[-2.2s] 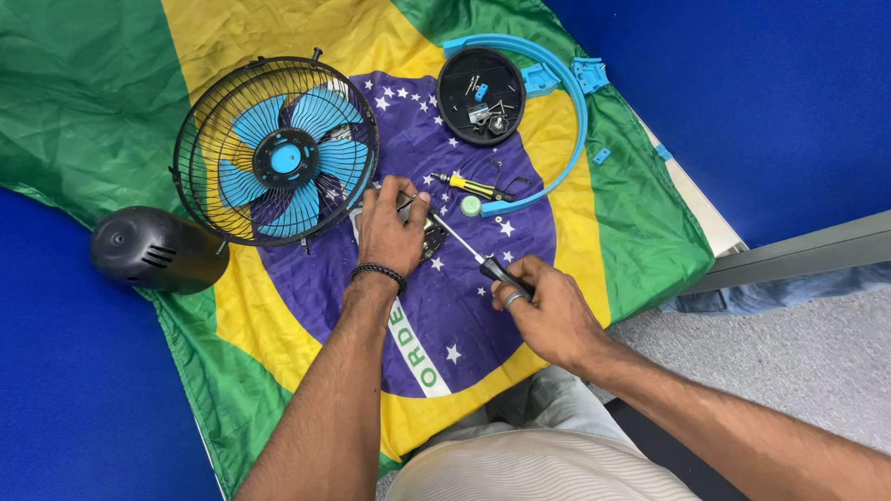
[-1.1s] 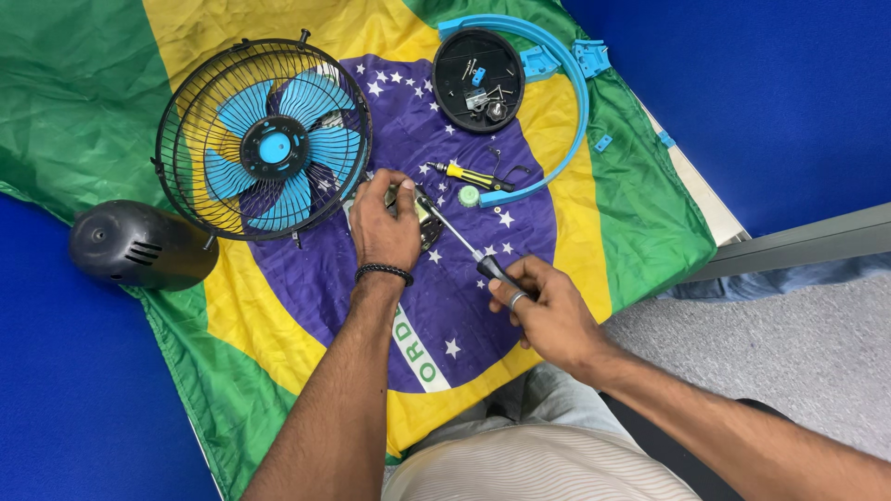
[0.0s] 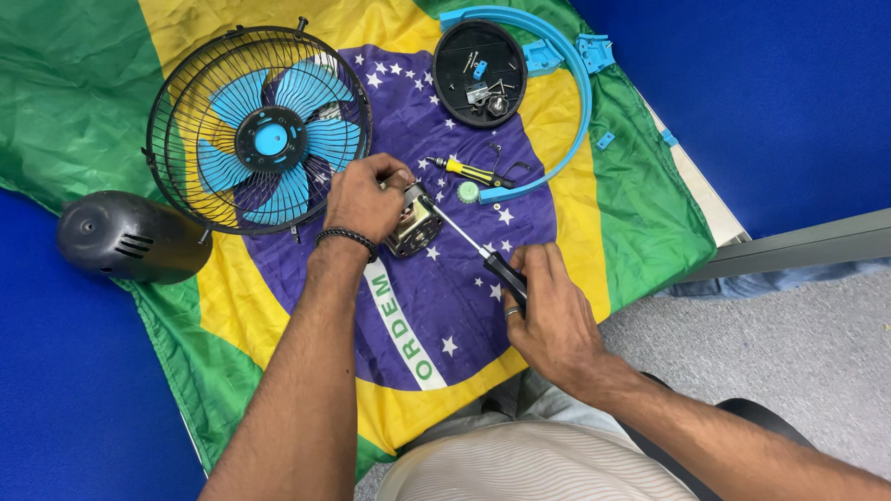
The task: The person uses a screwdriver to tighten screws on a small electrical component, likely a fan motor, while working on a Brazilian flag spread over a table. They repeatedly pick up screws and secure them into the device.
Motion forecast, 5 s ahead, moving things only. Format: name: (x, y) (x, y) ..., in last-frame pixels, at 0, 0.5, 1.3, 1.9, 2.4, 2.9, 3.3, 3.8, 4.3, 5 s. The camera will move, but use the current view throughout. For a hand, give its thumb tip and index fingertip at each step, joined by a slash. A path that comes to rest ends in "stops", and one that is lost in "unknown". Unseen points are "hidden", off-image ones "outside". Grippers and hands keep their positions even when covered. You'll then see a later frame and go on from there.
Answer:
right hand: (510, 301)/(519, 262) (494, 291)/(506, 281) (481, 281)/(482, 290) (495, 276)/(490, 298) (494, 286)/(496, 304) (495, 298)/(507, 283) (492, 295)/(514, 295) (494, 291)/(506, 289) (494, 289)/(512, 286) (512, 275)/(501, 283)

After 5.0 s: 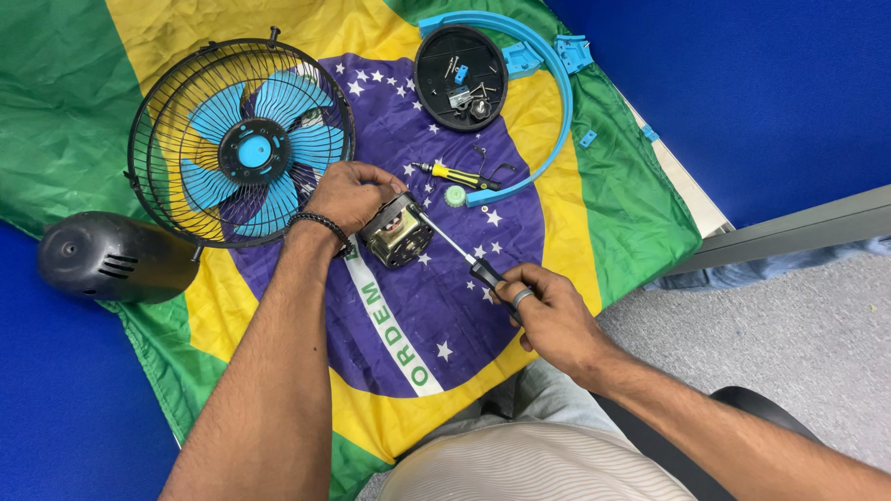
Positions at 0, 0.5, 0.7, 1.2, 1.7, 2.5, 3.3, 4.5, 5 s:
black-handled screwdriver: (479, 267) (480, 264) (479, 266) (478, 267) (480, 262) (481, 251) (481, 255) (478, 243) (474, 235)
left hand: (391, 193)/(402, 191) (391, 190)/(401, 190) (391, 190)/(401, 189) (393, 190)/(401, 190) (386, 193)/(398, 189) (385, 190)/(396, 188) (386, 186)/(392, 186) (366, 196)/(374, 197) (354, 202)/(363, 200)
right hand: (506, 284)/(494, 292) (500, 276)/(491, 292) (488, 300)/(498, 293) (492, 294)/(490, 294) (491, 293)/(491, 293) (501, 265)/(497, 276) (501, 250)/(491, 285) (484, 255)/(495, 262) (477, 241)/(495, 249)

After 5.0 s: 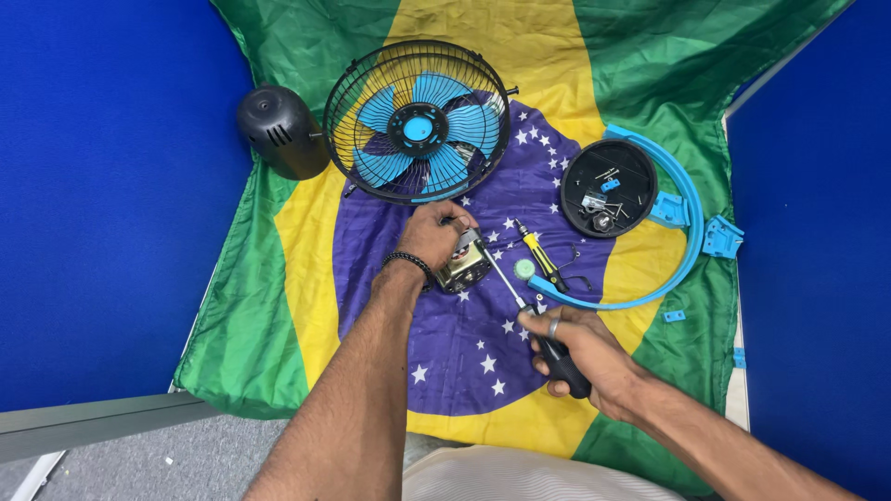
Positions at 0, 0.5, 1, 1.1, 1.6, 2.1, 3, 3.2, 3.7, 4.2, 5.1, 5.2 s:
black-handled screwdriver: (528, 313) (526, 308) (526, 305) (524, 303) (532, 288) (531, 288) (529, 290) (529, 289) (531, 284) (526, 289) (535, 285) (539, 283)
metal fan motor: (461, 263) (460, 259) (461, 259) (461, 260) (464, 253) (464, 246) stops
left hand: (465, 222)/(472, 226) (461, 217)/(471, 224) (461, 213)/(470, 222) (457, 215)/(468, 224) (478, 225)/(467, 220) (477, 221)/(466, 216) (476, 220)/(464, 216) (475, 217)/(464, 216) (473, 218)/(461, 217) (473, 223)/(460, 219) (472, 213)/(457, 211) (470, 219)/(455, 210)
right hand: (526, 319)/(536, 337) (537, 304)/(525, 337) (539, 305)/(527, 332) (537, 302)/(527, 329) (540, 303)/(545, 312) (536, 316)/(539, 311) (544, 287)/(539, 310) (542, 308)/(547, 305) (540, 290)/(554, 290) (543, 286)/(540, 315) (553, 284)/(548, 311) (555, 292)/(551, 310)

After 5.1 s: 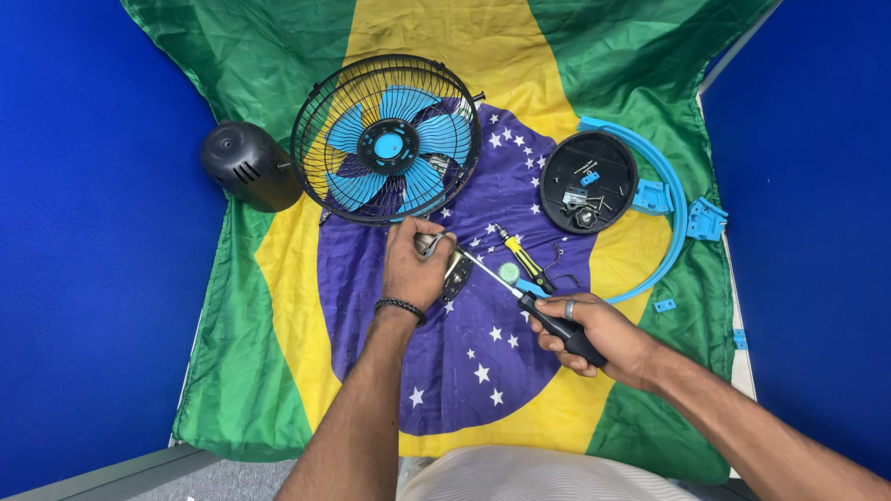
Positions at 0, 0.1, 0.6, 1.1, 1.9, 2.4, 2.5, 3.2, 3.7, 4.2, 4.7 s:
black-handled screwdriver: (526, 301) (530, 297) (565, 269) (567, 255) (549, 253) stops
metal fan motor: (448, 267) (450, 265) (453, 259) (460, 244) (441, 259) stops
left hand: (454, 235)/(438, 232) (452, 240)/(437, 231) (464, 273)/(439, 243) (474, 261)/(435, 211) (467, 270)/(439, 231) (451, 253)/(435, 234) (448, 251)/(432, 233) (449, 249)/(438, 235) (456, 251)/(433, 235) (453, 247)/(439, 234) (448, 239)/(434, 229)
right hand: (543, 304)/(540, 332) (546, 310)/(544, 329) (580, 297)/(587, 273) (581, 284)/(589, 259) (567, 261)/(576, 256) (581, 182)/(577, 172) (580, 175)/(573, 164) (579, 182)/(577, 172) (630, 203)/(628, 195) (592, 192)/(589, 180) (554, 188)/(560, 183)

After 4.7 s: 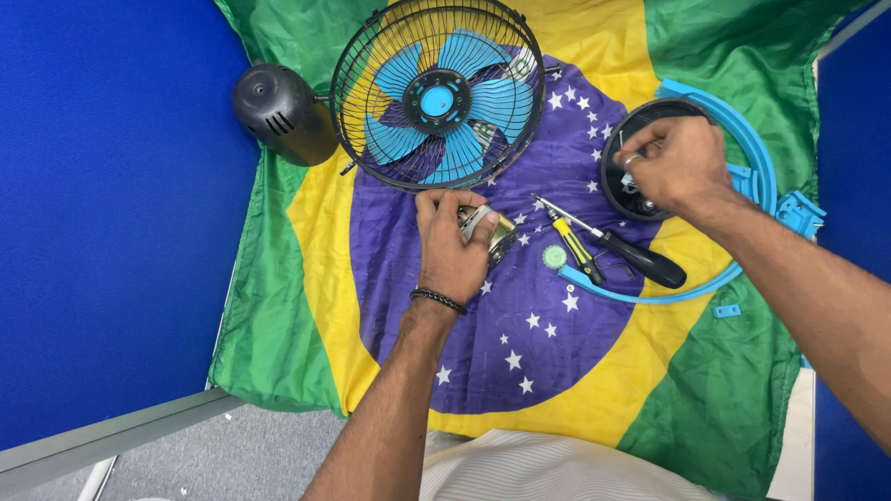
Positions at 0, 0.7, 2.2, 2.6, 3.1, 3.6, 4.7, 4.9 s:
metal fan motor: (487, 231) (480, 231) (488, 246) (487, 248) (489, 249) (488, 251) (485, 238) (490, 238)
small metal screw: (621, 156) (482, 183) (501, 222) (505, 228) (504, 224) (503, 225) hidden hidden
left hand: (493, 216)/(479, 202) (476, 201)/(475, 191) (480, 214)/(482, 207) (474, 215)/(483, 207) (478, 215)/(489, 208) (479, 214)/(486, 210) (506, 238)/(491, 211) (498, 232)/(488, 206)
right hand: (622, 162)/(630, 157) (491, 190)/(485, 198) (511, 227)/(516, 219) (524, 229)/(512, 224) (521, 227)/(510, 215) (515, 228)/(516, 206) (509, 224)/(509, 215) (518, 229)/(509, 217)

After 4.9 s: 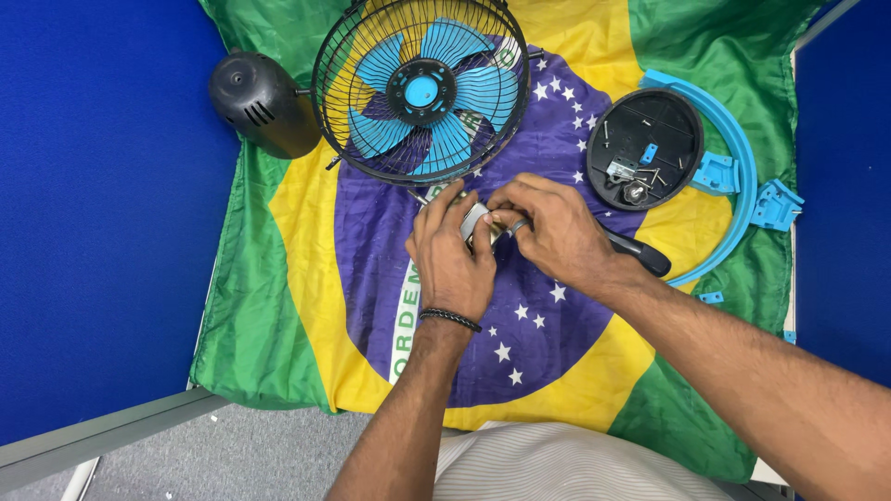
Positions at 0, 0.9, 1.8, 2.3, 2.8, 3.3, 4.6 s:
black-handled screwdriver: (613, 241) (613, 241) (613, 241) (613, 241) (613, 241) (623, 242) (587, 305)
left hand: (486, 221)/(475, 195) (465, 209)/(470, 202) (486, 221)/(471, 203) (492, 216)/(480, 199) stops
right hand: (506, 217)/(497, 205) (510, 226)/(497, 213) (511, 221)/(503, 212) (552, 240)/(553, 229) (597, 312)/(605, 270) (627, 260)/(645, 227) (588, 319)/(597, 297)

